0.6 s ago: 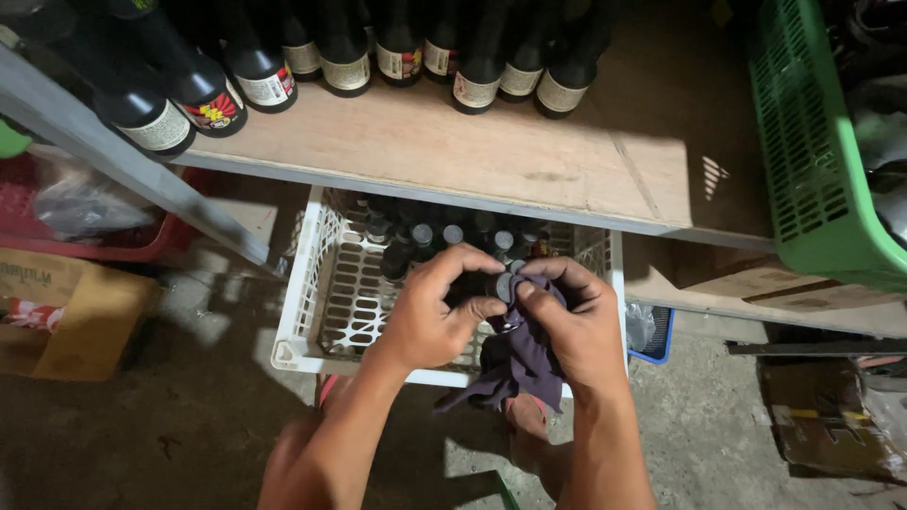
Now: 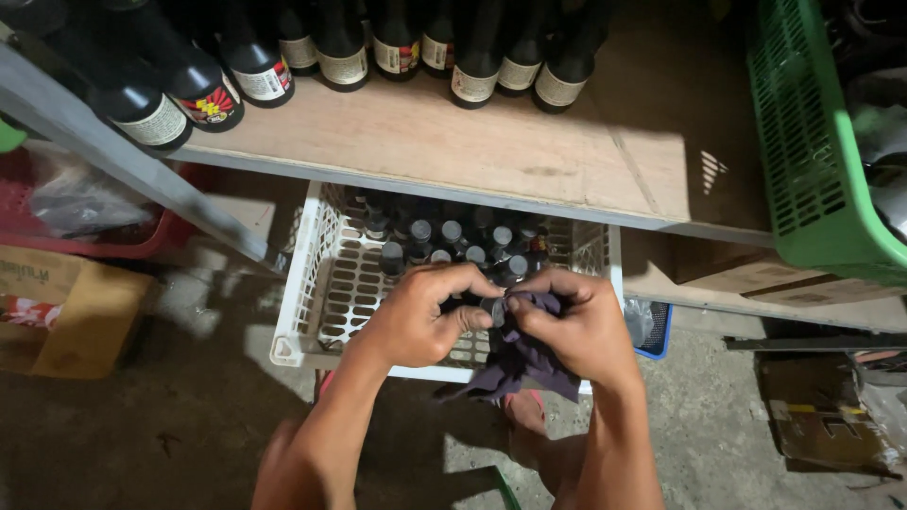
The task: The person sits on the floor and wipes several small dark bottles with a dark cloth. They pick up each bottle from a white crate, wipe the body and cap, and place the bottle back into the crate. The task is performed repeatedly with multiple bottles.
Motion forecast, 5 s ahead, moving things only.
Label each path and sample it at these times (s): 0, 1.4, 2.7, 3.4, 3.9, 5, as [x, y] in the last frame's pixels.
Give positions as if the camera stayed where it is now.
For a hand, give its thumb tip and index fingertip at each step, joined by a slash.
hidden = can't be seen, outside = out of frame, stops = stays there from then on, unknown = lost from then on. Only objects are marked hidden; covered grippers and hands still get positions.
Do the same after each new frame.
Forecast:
dark purple cloth: [524, 354] [525, 357] [523, 357] [530, 351] [492, 366] [543, 361]
small dark bottle with grey cap: [485, 306] [490, 288] [490, 286] [451, 265] [450, 266] [531, 263]
left hand: [497, 319]/[493, 302] [512, 300]/[512, 268] [502, 296]/[504, 274] [474, 273]/[466, 240] [456, 283]/[455, 250] [506, 311]/[506, 288]
right hand: [515, 312]/[513, 302] [520, 290]/[520, 273] [515, 293]/[515, 289] [534, 281]/[527, 271] [452, 310]/[461, 261] [534, 281]/[546, 265]

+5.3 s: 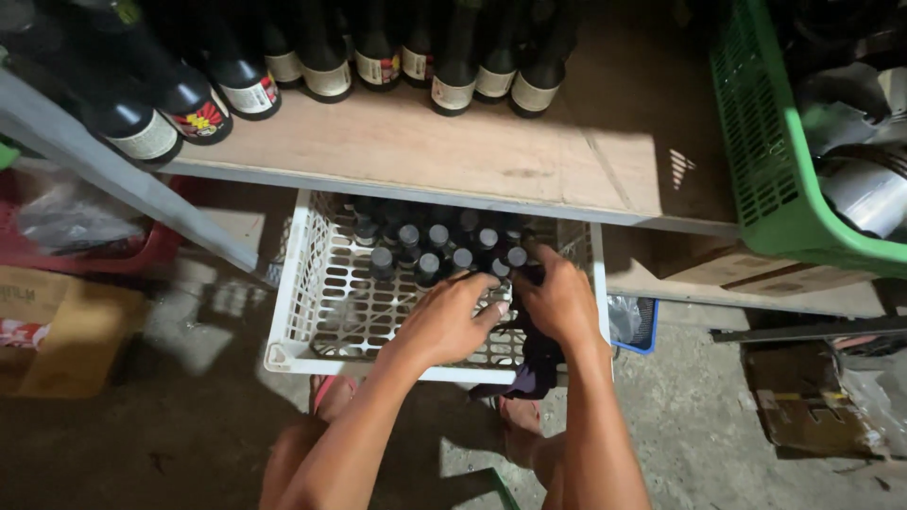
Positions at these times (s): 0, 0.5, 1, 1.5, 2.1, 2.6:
dark purple cloth: [536, 357] [533, 359] [534, 356] [539, 357] [532, 330] [506, 275]
left hand: [496, 309]/[495, 286] [492, 308]/[491, 287] [489, 305]/[487, 284] [489, 307]/[486, 294] [511, 259]/[512, 256] [520, 178]/[506, 161]
right hand: [512, 274]/[525, 255] [514, 292]/[518, 256] [512, 278]/[523, 255] [528, 293]/[540, 278] [529, 248]/[523, 232] [574, 156]/[569, 137]

